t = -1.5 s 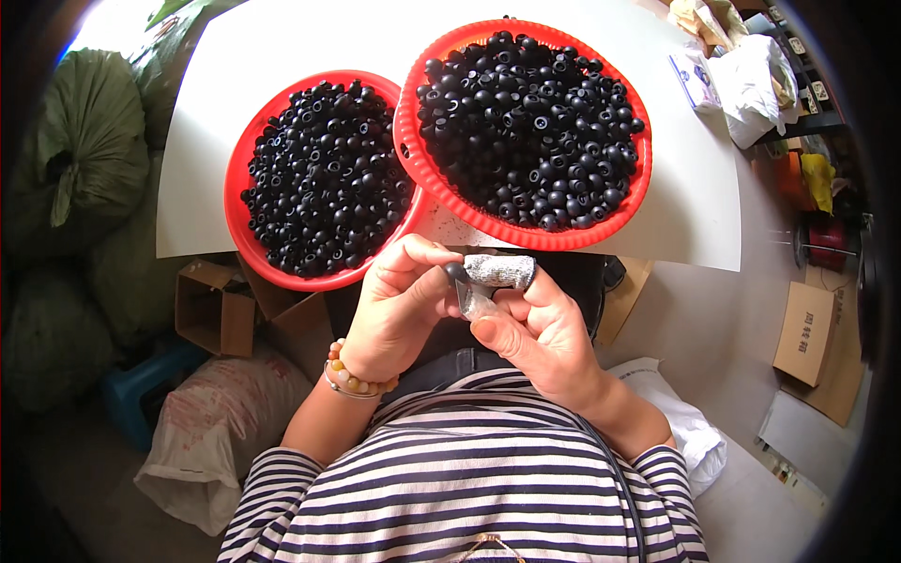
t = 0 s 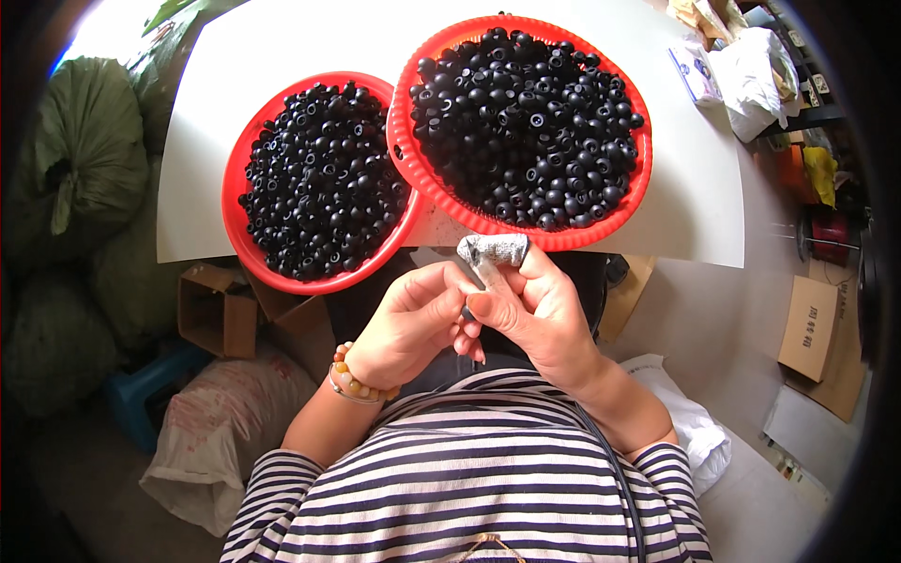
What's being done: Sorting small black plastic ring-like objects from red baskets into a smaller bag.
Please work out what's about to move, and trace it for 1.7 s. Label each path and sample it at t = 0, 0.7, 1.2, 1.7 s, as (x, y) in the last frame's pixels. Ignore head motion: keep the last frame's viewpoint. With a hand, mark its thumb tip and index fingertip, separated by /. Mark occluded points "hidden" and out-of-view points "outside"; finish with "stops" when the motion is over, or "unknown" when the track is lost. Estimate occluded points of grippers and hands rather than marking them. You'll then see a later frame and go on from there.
small gray trimming blade: (489, 274) (483, 320) (489, 324) (486, 329)
left hand: (454, 290)/(470, 299) (326, 181)/(322, 176) (459, 145)/(434, 128) (449, 154)/(442, 133)
right hand: (483, 296)/(472, 261) (471, 334)/(469, 308) (473, 335)/(479, 319) (471, 341)/(480, 321)

